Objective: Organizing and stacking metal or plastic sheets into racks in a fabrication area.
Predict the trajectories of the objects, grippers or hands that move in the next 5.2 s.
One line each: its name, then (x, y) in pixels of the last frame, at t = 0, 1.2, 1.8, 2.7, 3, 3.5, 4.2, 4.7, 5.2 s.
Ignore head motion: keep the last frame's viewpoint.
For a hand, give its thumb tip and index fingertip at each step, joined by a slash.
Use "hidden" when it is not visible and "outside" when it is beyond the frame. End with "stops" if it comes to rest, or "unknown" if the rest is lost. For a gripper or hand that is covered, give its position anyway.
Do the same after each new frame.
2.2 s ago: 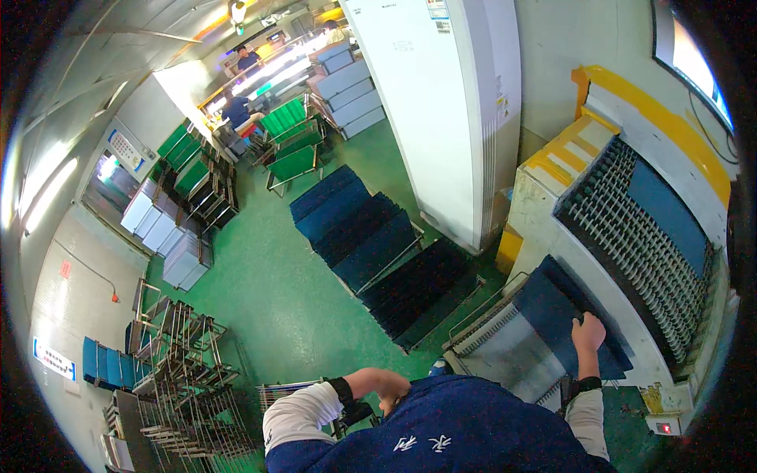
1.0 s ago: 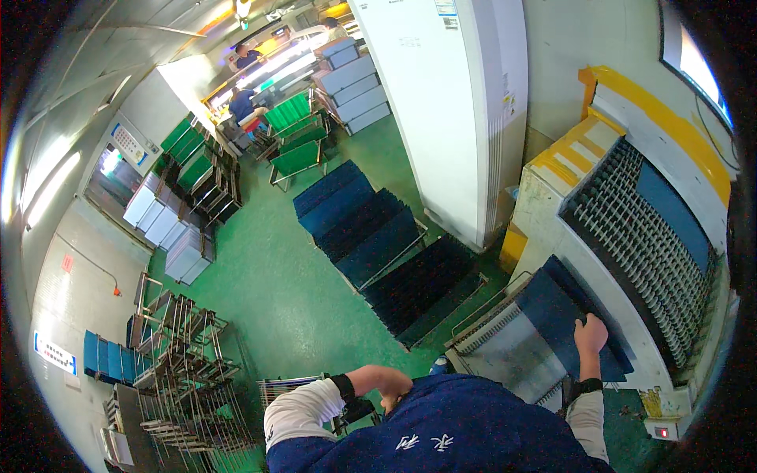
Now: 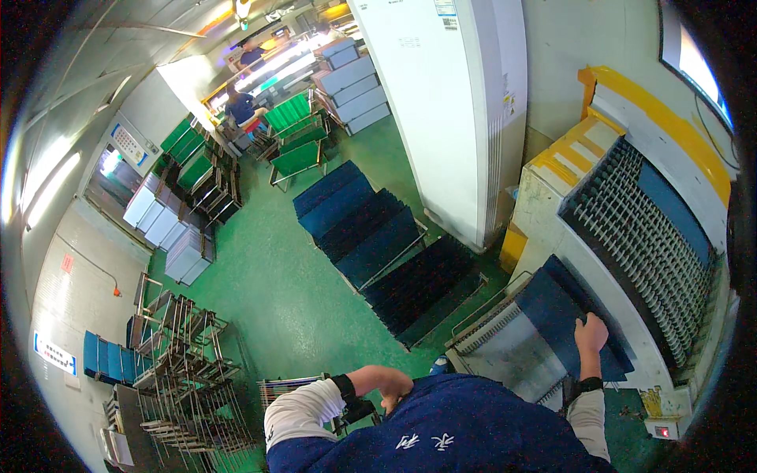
blue sheet: (565, 324) (565, 327) (564, 329) (581, 320) (613, 287) (657, 278) (669, 267) (670, 241) (670, 241)
left hand: (386, 416)/(399, 413) (388, 418)/(390, 410) (384, 416)/(397, 411) (387, 418)/(396, 411) (399, 407)/(402, 409) (402, 400)/(407, 402) unknown
right hand: (580, 323)/(590, 318) (579, 324)/(588, 319) (578, 327)/(585, 327) (620, 325)/(631, 315) (658, 325)/(667, 320) (647, 340)/(650, 334) (652, 316)/(646, 314) (655, 297)/(647, 297) (597, 326)/(598, 329)

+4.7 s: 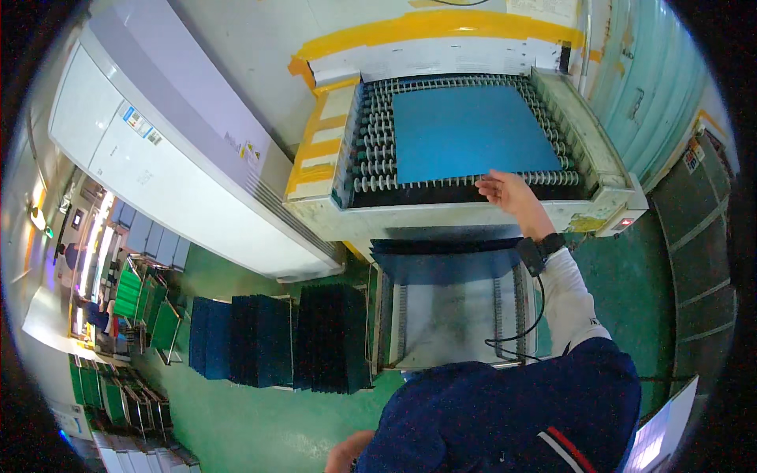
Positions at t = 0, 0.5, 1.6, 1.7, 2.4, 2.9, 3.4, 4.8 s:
right hand: (493, 170)/(486, 178) (462, 247)/(467, 246) (461, 258)/(462, 250) (467, 255)/(470, 250) (466, 252)/(466, 242) stops

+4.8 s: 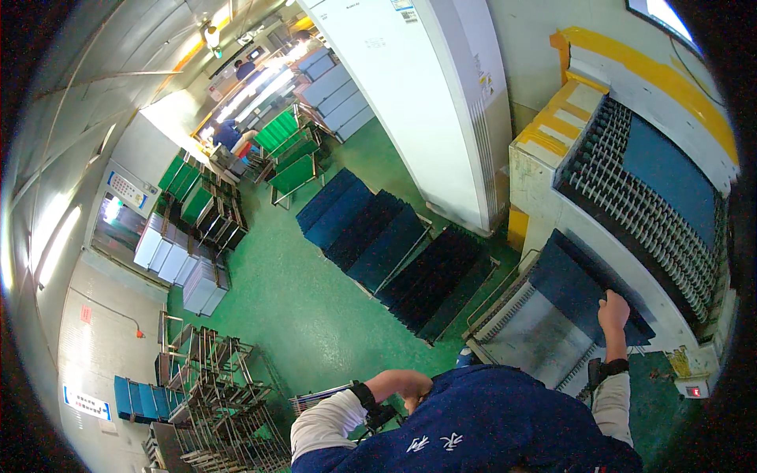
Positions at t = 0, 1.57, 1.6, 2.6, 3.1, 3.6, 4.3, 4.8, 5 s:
blue sheet: (582, 292) (583, 293) (583, 292) (583, 291) (583, 293) (583, 292) (604, 280) (663, 195) (669, 236)
left hand: (415, 414)/(425, 410) (418, 413)/(430, 408) (417, 413)/(429, 407) (417, 411)/(426, 408) (417, 413)/(430, 411) (417, 413)/(428, 409) (412, 412)/(424, 406) (426, 401)/(433, 405) (417, 396)/(431, 394)
right hand: (603, 304)/(609, 295) (604, 303)/(610, 294) (604, 303)/(610, 294) (604, 302)/(611, 291) (604, 304)/(611, 293) (602, 304)/(608, 296) (652, 301)/(662, 289) (672, 294)/(677, 283) (659, 296)/(660, 295)

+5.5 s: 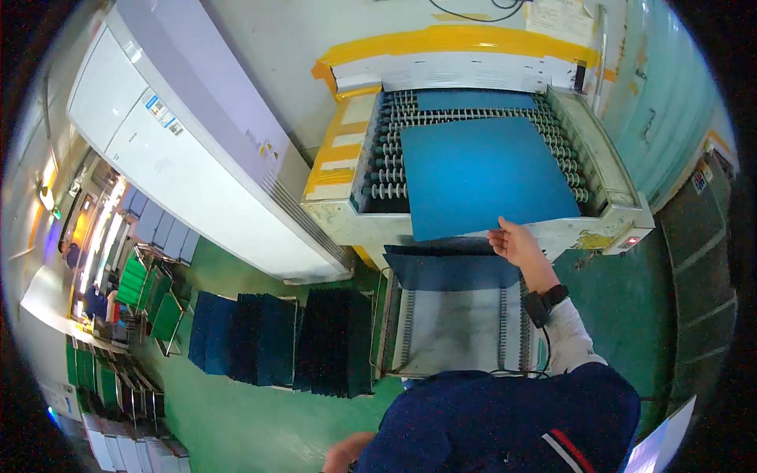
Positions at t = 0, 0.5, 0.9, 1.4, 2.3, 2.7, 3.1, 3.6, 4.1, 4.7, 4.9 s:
blue sheet: (485, 174) (479, 167) (479, 163) (481, 157) (483, 146) (462, 134) stops
left hand: (381, 449)/(385, 444) (373, 446)/(379, 441) (372, 445)/(380, 439) (372, 446)/(381, 442) (375, 444)/(384, 439) (374, 443)/(382, 438) (371, 442)/(381, 437) (380, 447)/(386, 441) (373, 446)/(379, 439) (394, 457)/(397, 449) (394, 449)/(400, 446)
right hand: (501, 218)/(494, 230) (487, 214)/(476, 225) (485, 208)/(474, 218) (467, 226)/(467, 226) (473, 201)/(475, 183) (465, 214)/(466, 199) (459, 273)/(458, 256) (462, 278)/(460, 258) (464, 275)/(466, 267) (471, 265)/(475, 257) (469, 265)/(471, 255)

